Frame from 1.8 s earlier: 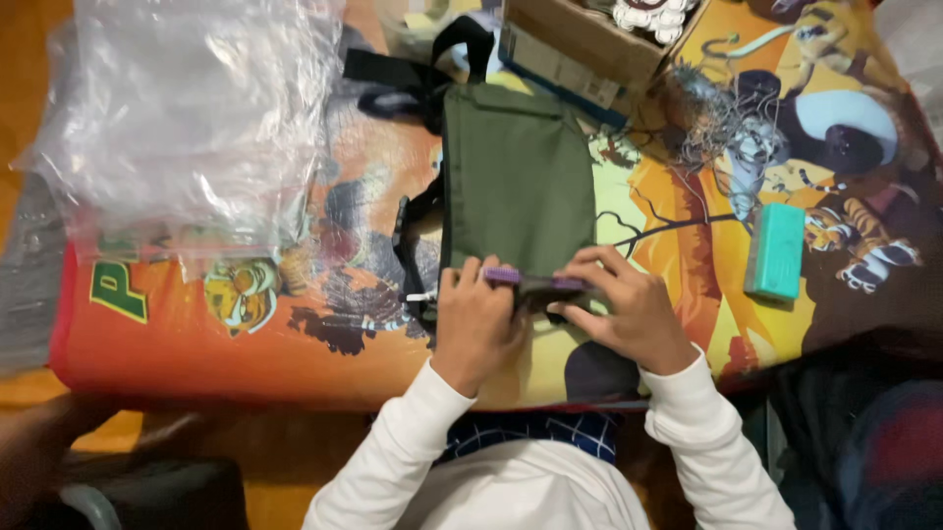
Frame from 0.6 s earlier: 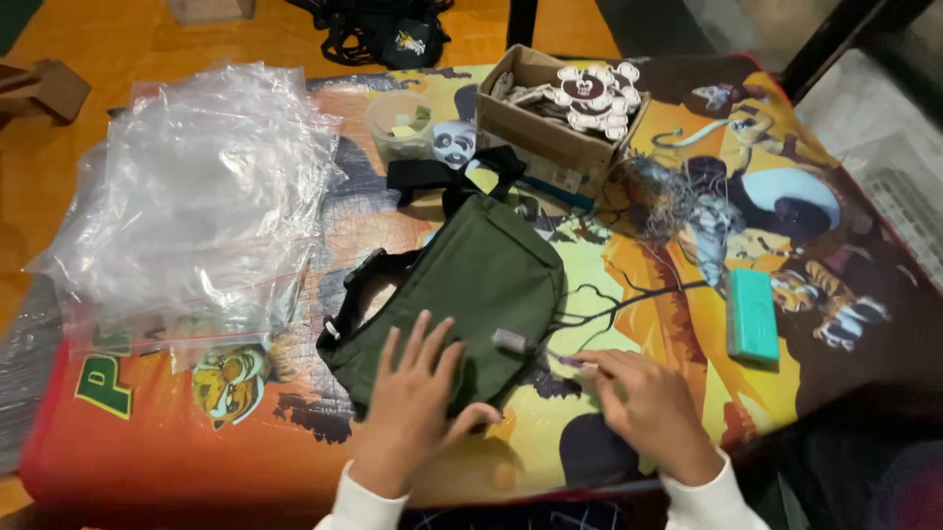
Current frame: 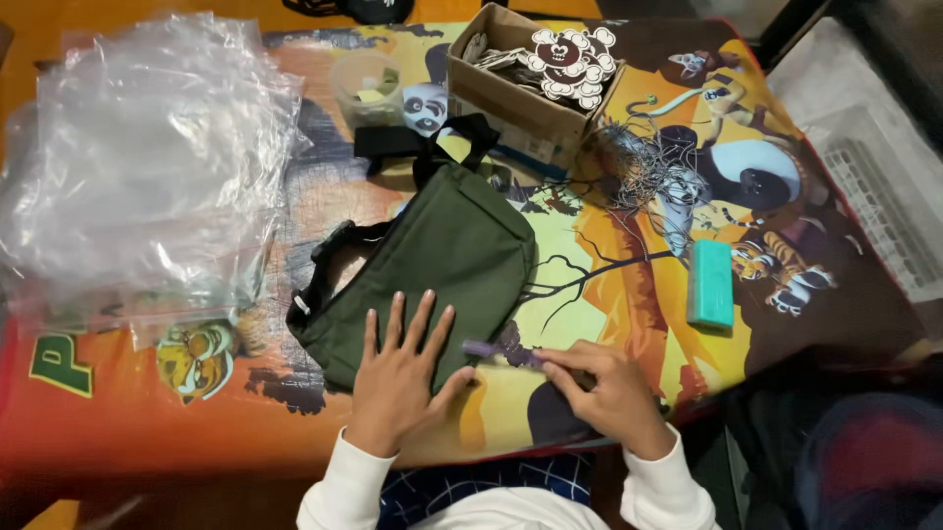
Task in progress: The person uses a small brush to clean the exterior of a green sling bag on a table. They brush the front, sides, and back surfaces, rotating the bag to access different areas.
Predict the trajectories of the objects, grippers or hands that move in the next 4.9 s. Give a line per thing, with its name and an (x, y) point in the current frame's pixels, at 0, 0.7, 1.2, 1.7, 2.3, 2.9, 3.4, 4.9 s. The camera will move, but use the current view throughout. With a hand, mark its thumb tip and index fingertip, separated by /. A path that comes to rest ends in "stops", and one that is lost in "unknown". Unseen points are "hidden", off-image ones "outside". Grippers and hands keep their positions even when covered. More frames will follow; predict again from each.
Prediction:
purple toothbrush: (525, 359) (523, 333) (542, 272) (469, 258) (495, 225) (431, 304) (438, 294) (432, 305)
left hand: (472, 373)/(452, 306) (471, 387)/(464, 322) (473, 391)/(471, 332) (470, 365)/(455, 316) (350, 318)/(341, 310) (348, 321)/(343, 313) (346, 321)/(342, 311) (323, 322)/(339, 308)
right hand: (546, 367)/(534, 355) (543, 345)/(537, 334) (567, 297)/(551, 276) (507, 284)/(476, 252) (523, 259)/(504, 232) (468, 317)/(441, 297) (481, 317)/(445, 292) (462, 310)/(435, 296)

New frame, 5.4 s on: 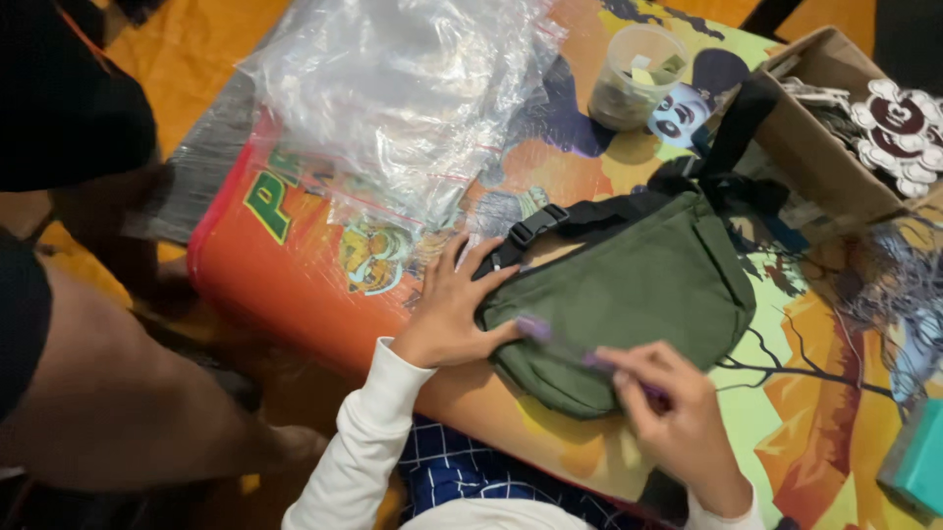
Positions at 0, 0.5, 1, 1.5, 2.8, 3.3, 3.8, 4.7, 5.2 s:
green sling bag with black strap: (622, 302) (623, 302) (613, 290) (602, 293) (607, 285) (612, 288) (610, 269) (614, 240) (618, 244)
purple toothbrush: (586, 358) (624, 405) (685, 388) (760, 334) (675, 398) (584, 370) (609, 282) (640, 200) (643, 206)
left hand: (528, 327)/(524, 268) (526, 316)/(523, 261) (612, 389)/(594, 317) (613, 396)/(556, 362) (570, 382)/(540, 366) (565, 383)/(537, 368) (558, 347)/(521, 349) (615, 248)/(598, 171) (616, 250)/(599, 170)
right hand: (619, 376)/(594, 353) (655, 433)/(634, 404) (710, 412)/(694, 387) (782, 362)/(778, 336) (696, 430)/(680, 398) (624, 389)/(591, 362) (640, 304)/(621, 279) (666, 238)/(648, 201) (671, 242)/(649, 208)

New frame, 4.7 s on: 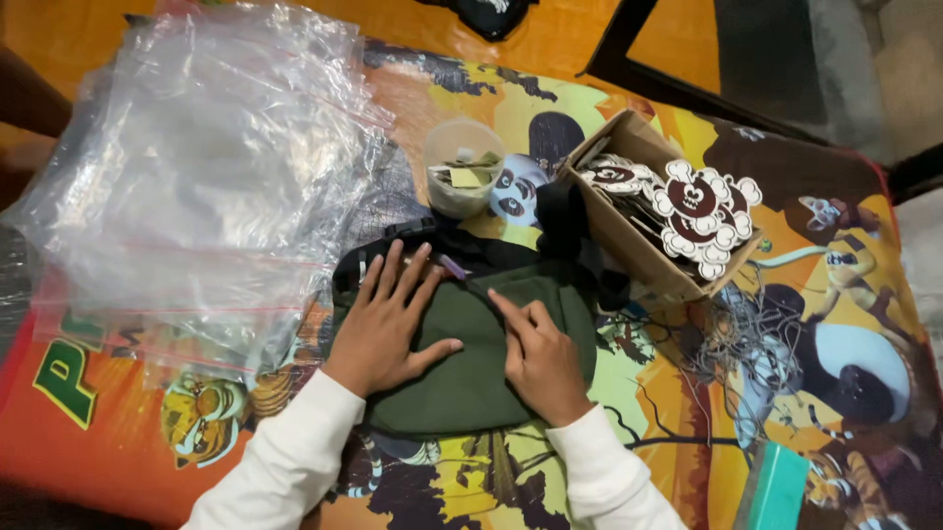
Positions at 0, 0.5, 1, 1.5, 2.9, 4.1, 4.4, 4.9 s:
green sling bag with black strap: (464, 342) (468, 345) (464, 344) (456, 345) (445, 355) (469, 365) (471, 371) (480, 369)
purple toothbrush: (483, 296) (490, 297) (577, 341) (587, 426) (592, 437) (448, 351) (484, 350) (399, 370)
left hand: (464, 351)/(439, 270) (467, 352)/(440, 268) (461, 347)/(466, 280) (493, 386)/(515, 326) (462, 441)/(498, 385) (461, 434)/(431, 360) (464, 434)/(429, 410) (465, 436)/(432, 414)
right hand: (514, 331)/(490, 296) (522, 330)/(496, 300) (604, 388)/(588, 342) (629, 474)/(597, 426) (615, 467)/(601, 439) (478, 403)/(456, 357) (511, 393)/(488, 351) (451, 390)/(404, 371)

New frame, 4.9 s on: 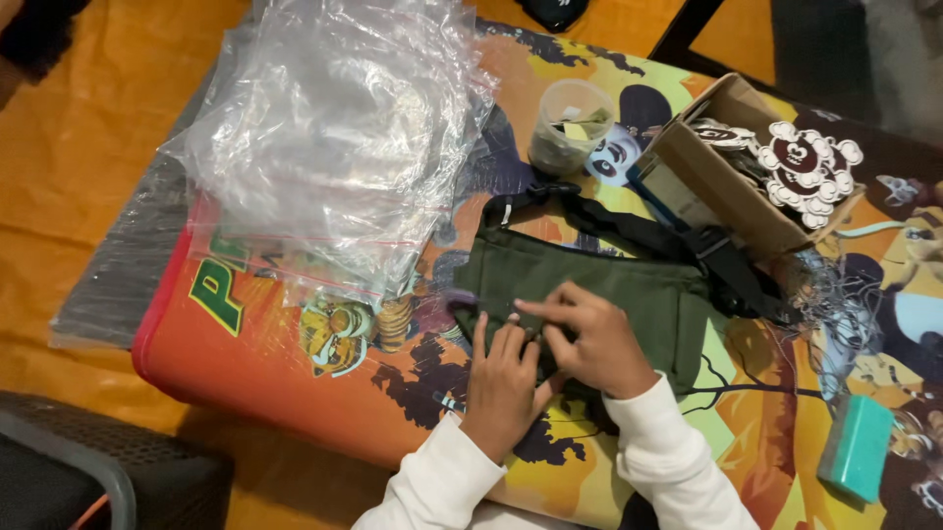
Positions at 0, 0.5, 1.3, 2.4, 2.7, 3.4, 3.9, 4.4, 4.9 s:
green sling bag with black strap: (584, 309) (580, 316) (564, 339) (577, 348) (574, 348) (570, 349) (572, 346) (587, 348) (568, 364)
purple toothbrush: (511, 305) (631, 242) (625, 302) (590, 360) (518, 330) (586, 373) (601, 350) (661, 370) (642, 367)
left hand: (567, 369)/(536, 348) (543, 255)/(511, 218) (489, 243)/(524, 229) (473, 304)/(507, 265) (475, 303)/(487, 266) (483, 300)/(490, 269) (483, 300)/(492, 268) (580, 349)/(594, 282) (492, 313)/(513, 292)
right hand: (559, 325)/(517, 305) (631, 268)/(645, 243) (667, 327)/(667, 282) (604, 409)/(598, 364) (537, 384)/(523, 334) (607, 426)/(605, 383) (618, 405)/(610, 358) (669, 419)/(674, 379) (649, 414)/(648, 375)

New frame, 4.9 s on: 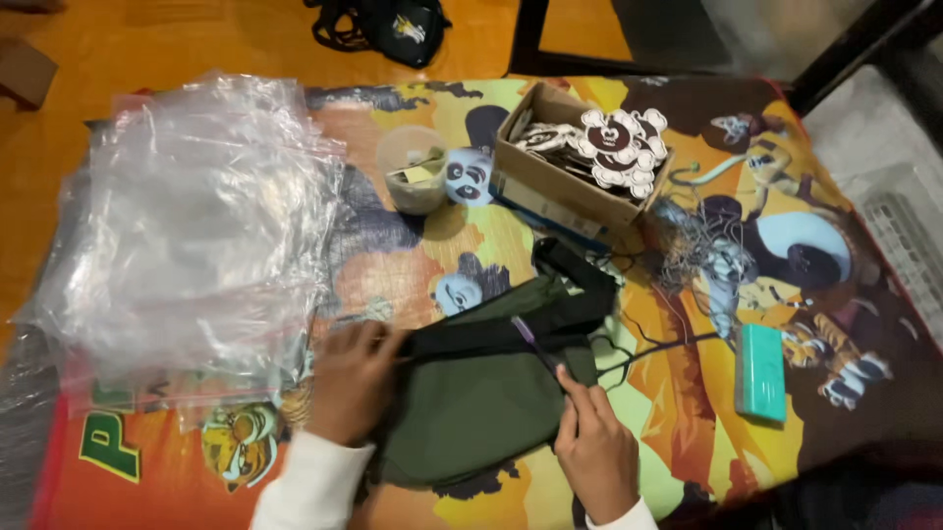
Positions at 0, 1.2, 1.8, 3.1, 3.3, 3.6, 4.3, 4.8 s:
purple toothbrush: (551, 364) (502, 367) (503, 356) (499, 373) (569, 323) (554, 338) (499, 368) (541, 344)
left hand: (393, 361)/(404, 335) (389, 362)/(371, 353) (394, 442)/(408, 332) (457, 377)/(433, 334) (454, 373)/(439, 341) (459, 385)/(455, 353) stops
right hand: (569, 407)/(558, 370) (533, 405)/(513, 370) (539, 399)/(511, 360) (541, 406)/(509, 375) (590, 362)/(571, 329) (584, 377)/(558, 339) (545, 407)/(508, 366) (578, 393)/(546, 345)

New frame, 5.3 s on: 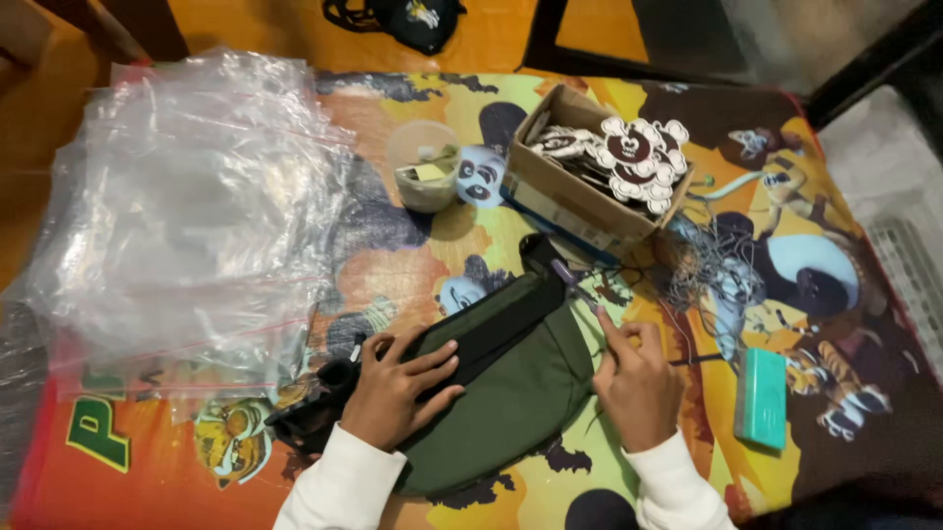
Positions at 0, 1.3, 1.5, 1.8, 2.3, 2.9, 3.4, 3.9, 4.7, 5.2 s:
green sling bag with black strap: (477, 389) (461, 390) (452, 395) (459, 392) (471, 388) (470, 393) (473, 391) (459, 408) (499, 392) (502, 393)
purple toothbrush: (592, 305) (509, 326) (508, 316) (506, 318) (531, 305) (505, 351) (512, 330) (473, 354) (536, 386) (604, 404)
left hand: (458, 390)/(456, 363) (401, 419)/(390, 435) (331, 452)/(336, 407) (362, 456)/(346, 408) (440, 309)/(423, 325) (456, 352)/(447, 347) (455, 353)/(440, 350) (491, 393)/(463, 339) (427, 376)/(410, 378) (422, 378)/(408, 378)
right hand: (620, 350)/(598, 311) (528, 354)/(519, 324) (529, 344)/(518, 316) (526, 343)/(516, 316) (543, 340)/(536, 308) (529, 369)/(514, 348) (531, 353)/(514, 328) (481, 353)/(473, 328) (567, 399)/(549, 390) (624, 419)/(617, 408)

